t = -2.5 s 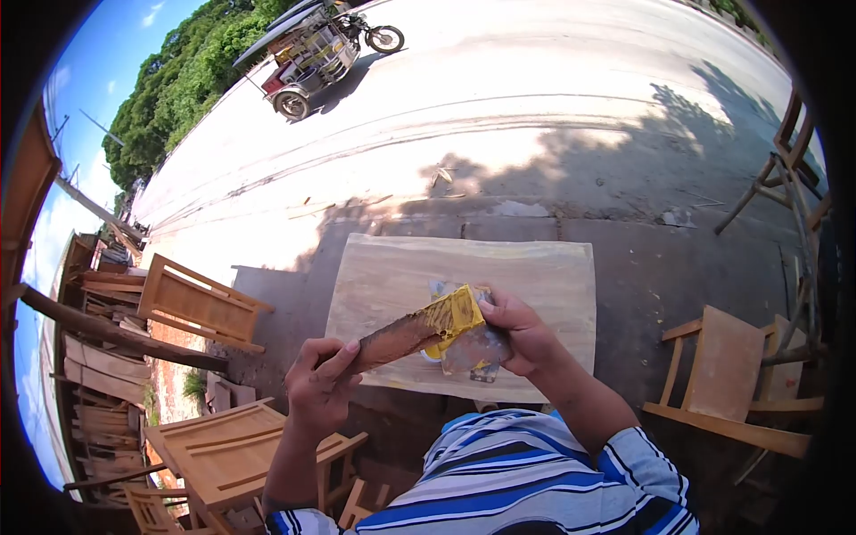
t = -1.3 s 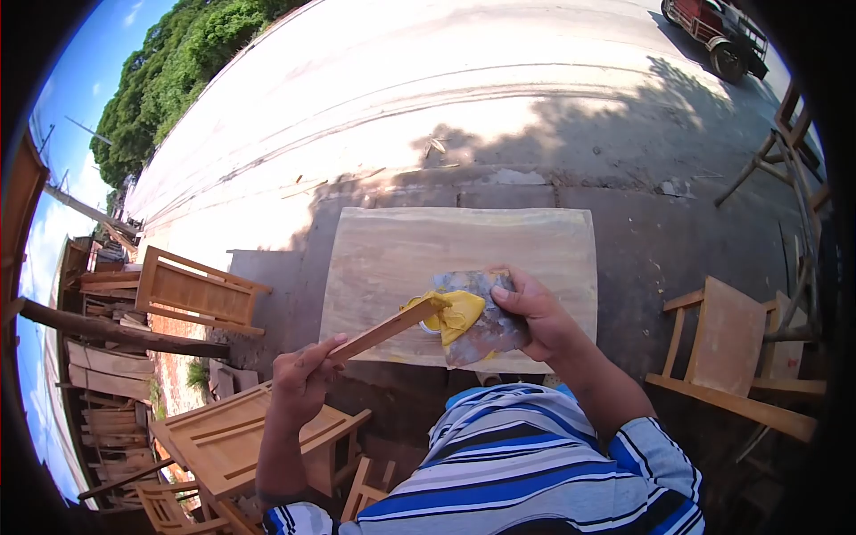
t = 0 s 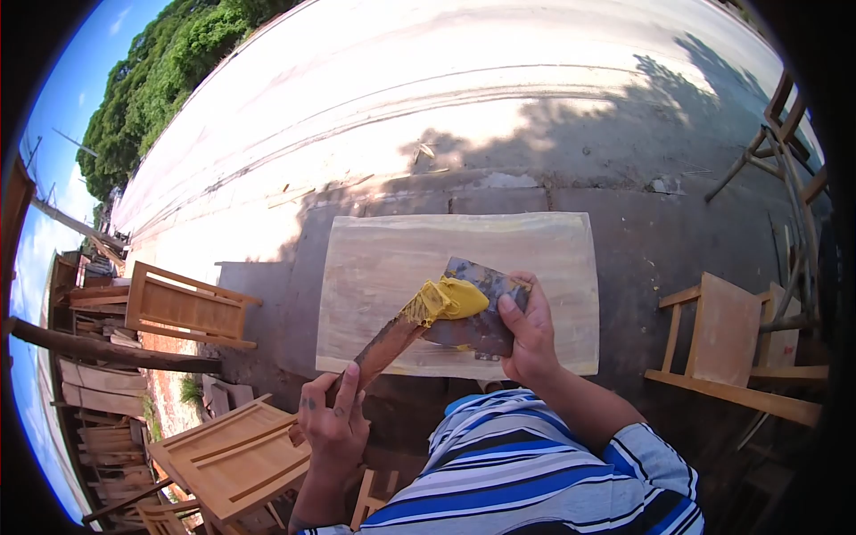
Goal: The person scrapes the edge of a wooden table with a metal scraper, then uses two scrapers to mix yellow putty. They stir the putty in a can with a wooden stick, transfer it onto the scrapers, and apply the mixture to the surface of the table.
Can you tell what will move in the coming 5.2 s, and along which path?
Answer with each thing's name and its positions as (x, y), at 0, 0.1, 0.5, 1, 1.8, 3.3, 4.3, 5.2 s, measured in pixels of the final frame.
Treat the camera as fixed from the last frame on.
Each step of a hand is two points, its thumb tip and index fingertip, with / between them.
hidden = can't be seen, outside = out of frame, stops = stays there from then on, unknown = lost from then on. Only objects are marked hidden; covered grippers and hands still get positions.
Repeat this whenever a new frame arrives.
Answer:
wooden stirring stick: (374, 358) (377, 359) (368, 352) (366, 364) (358, 377) (404, 348) (423, 363) (432, 358)
metal scraper with yellow putty: (477, 309) (482, 309) (492, 317) (506, 338) (493, 343) (517, 330) (506, 330) (500, 328)
left hand: (357, 393)/(356, 364) (360, 394)/(360, 365) (336, 383)/(342, 359) (306, 380)/(329, 352) (293, 392)/(329, 364) (402, 345)/(405, 345) (423, 369)/(417, 365) (430, 370)/(438, 373)
right hand: (503, 296)/(505, 276) (509, 296)/(511, 276) (515, 295)/(509, 278) (524, 309)/(510, 296) (507, 320)/(502, 305) (537, 313)/(532, 312) (515, 316)/(516, 315) (510, 314)/(510, 313)

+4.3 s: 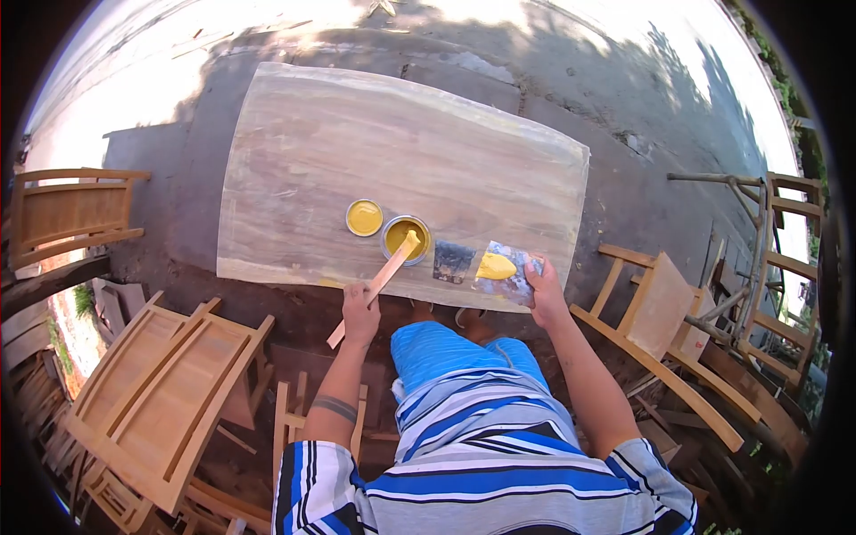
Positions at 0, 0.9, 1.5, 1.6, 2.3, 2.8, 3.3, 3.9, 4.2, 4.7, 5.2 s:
wooden stirring stick: (374, 286) (385, 279) (386, 287) (393, 295) (503, 390) (532, 427) (523, 435) (525, 419) (475, 400) (511, 381) (438, 350)
metal scraper with yellow putty: (508, 273) (506, 272) (503, 273) (504, 274) (625, 374) (634, 386) (648, 380) (631, 360) (635, 351) (616, 342) (603, 339)
left hand: (374, 295)/(367, 289) (383, 297)/(390, 297) (385, 310)/(386, 297) (390, 321)/(390, 298) (479, 410)/(520, 356) (513, 450)/(538, 396) (483, 458)/(536, 426) (489, 418)/(541, 421) (455, 408)/(478, 399) (502, 415)/(491, 393) (416, 355)/(414, 348)
right hand: (526, 261)/(522, 256) (527, 261)/(522, 256) (527, 261)/(517, 253) (528, 261)/(516, 251) (661, 345)/(645, 322) (668, 357)/(654, 336) (681, 358)/(675, 333) (663, 340)/(648, 318) (669, 333)/(651, 311) (648, 324)/(625, 304) (634, 319)/(614, 299)

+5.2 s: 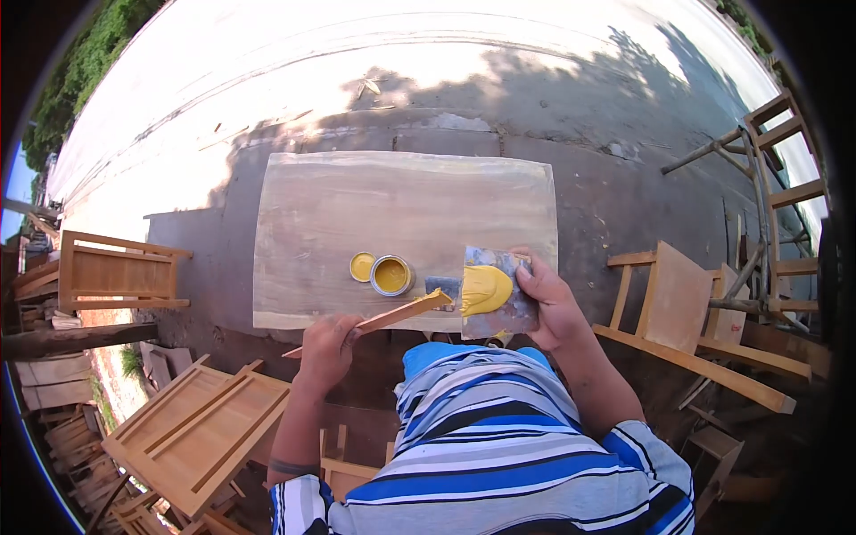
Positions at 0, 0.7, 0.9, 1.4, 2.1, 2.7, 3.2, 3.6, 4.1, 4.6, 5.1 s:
wooden stirring stick: (374, 322) (360, 242) (360, 241) (346, 264) (390, 258) (392, 252) (391, 253) (357, 257) (390, 256) stops
metal scraper with yellow putty: (499, 290) (484, 269) (481, 267) (495, 283) (506, 290) (509, 291) (532, 304) (570, 308) (630, 230) (618, 207) (569, 202)
dark metal scraper: (443, 290) (443, 290) (443, 290) (443, 290) (443, 290) (443, 290) (443, 290) (443, 290) (444, 294) (526, 313) (571, 302)
putty can: (391, 276) (391, 276) (391, 276) (391, 276) (391, 276) (400, 274) (399, 273) (371, 271) stops
round can lid: (361, 266) (369, 261) (364, 263) (375, 268) (390, 268) (396, 270) (396, 272) (365, 269) stops
left hand: (357, 325)/(357, 322) (378, 267)/(355, 257) (370, 269)/(352, 257) (382, 283)/(358, 269) (406, 286)/(375, 261) (408, 288)/(378, 260) (411, 289)/(377, 255) (379, 280)/(337, 259) (457, 302)/(425, 305) (521, 324)/(508, 314) (575, 310)/(557, 301)
right hand: (519, 264)/(502, 256) (506, 247)/(504, 241) (506, 251)/(504, 245) (518, 269)/(512, 262) (531, 279)/(524, 270) (536, 282)/(531, 273) (556, 296)/(552, 285) (593, 305)/(589, 293) (644, 219)/(635, 214) (628, 192)/(620, 190) (562, 181)/(551, 184)

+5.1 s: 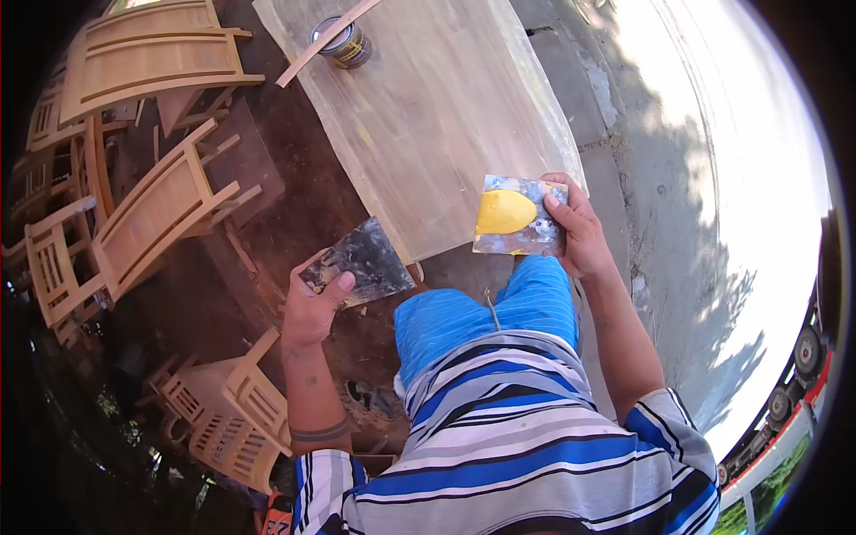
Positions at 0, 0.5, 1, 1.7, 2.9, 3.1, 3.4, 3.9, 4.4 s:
metal scraper with yellow putty: (520, 215) (466, 260) (444, 317) (449, 255) (477, 225) (464, 235) (450, 241) (466, 245) (469, 238)
dark metal scraper: (360, 266) (430, 322) (395, 388) (398, 330) (414, 277) (415, 283) (435, 278) (386, 251) (386, 277)
left hand: (350, 277)/(354, 245) (454, 336)/(455, 303) (408, 410)/(416, 386) (393, 340)/(401, 319) (416, 291)/(415, 273) (420, 291)/(410, 279) (445, 286)/(429, 274) (377, 267)/(380, 247) (384, 295)/(391, 271)
right hand: (546, 193)/(537, 179) (477, 234)/(466, 225) (441, 290)/(431, 286) (453, 232)/(446, 226) (479, 206)/(473, 204) (467, 214)/(461, 214) (452, 224)/(446, 222) (467, 226)/(463, 225) (471, 220)/(466, 219)

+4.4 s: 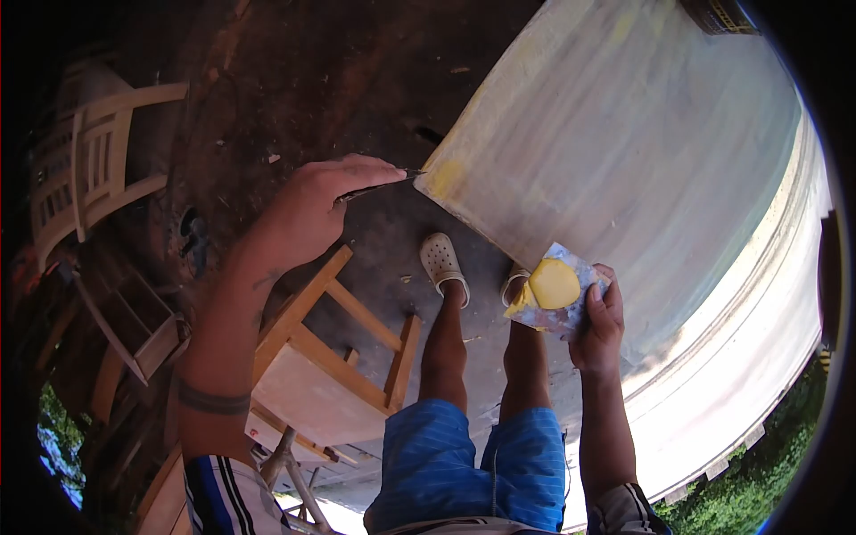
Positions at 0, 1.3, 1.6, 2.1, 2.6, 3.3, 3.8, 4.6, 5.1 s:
metal scraper with yellow putty: (556, 292) (551, 277) (561, 266) (589, 240) (586, 181) stops
dark metal scraper: (381, 183) (437, 295) (436, 277) (432, 260) (417, 229) (455, 255) (416, 222) (411, 228) (393, 221)
left hand: (339, 204)/(402, 184) (445, 339)/(476, 316) (413, 319)/(443, 278) (443, 288)/(447, 251) (439, 267)/(445, 221) (460, 278)/(438, 232) (419, 264)/(418, 213) (425, 266)/(446, 228) (391, 263)/(410, 211)
right hand: (597, 283)/(587, 270) (590, 271)/(581, 253) (599, 269)/(590, 247) (621, 240)/(611, 220) (620, 178)/(604, 160) stops

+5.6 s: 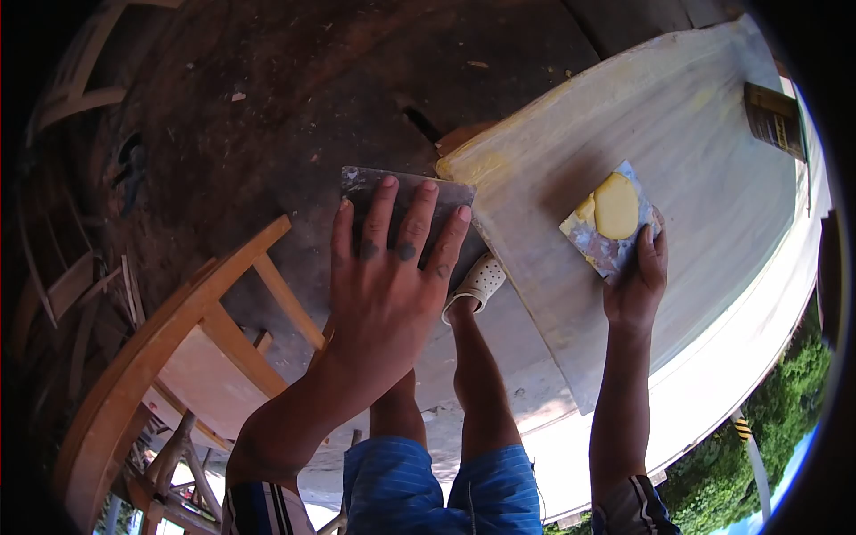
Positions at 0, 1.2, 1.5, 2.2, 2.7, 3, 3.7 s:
dark metal scraper: (405, 207) (426, 266) (469, 304) (442, 252) (435, 246) (498, 327) (507, 332)
left hand: (426, 267)/(462, 214) (442, 314)/(471, 269) (469, 337)/(510, 293) (465, 308)/(485, 257) (455, 294)/(470, 236) (494, 366)/(528, 329) (508, 362)/(544, 342)

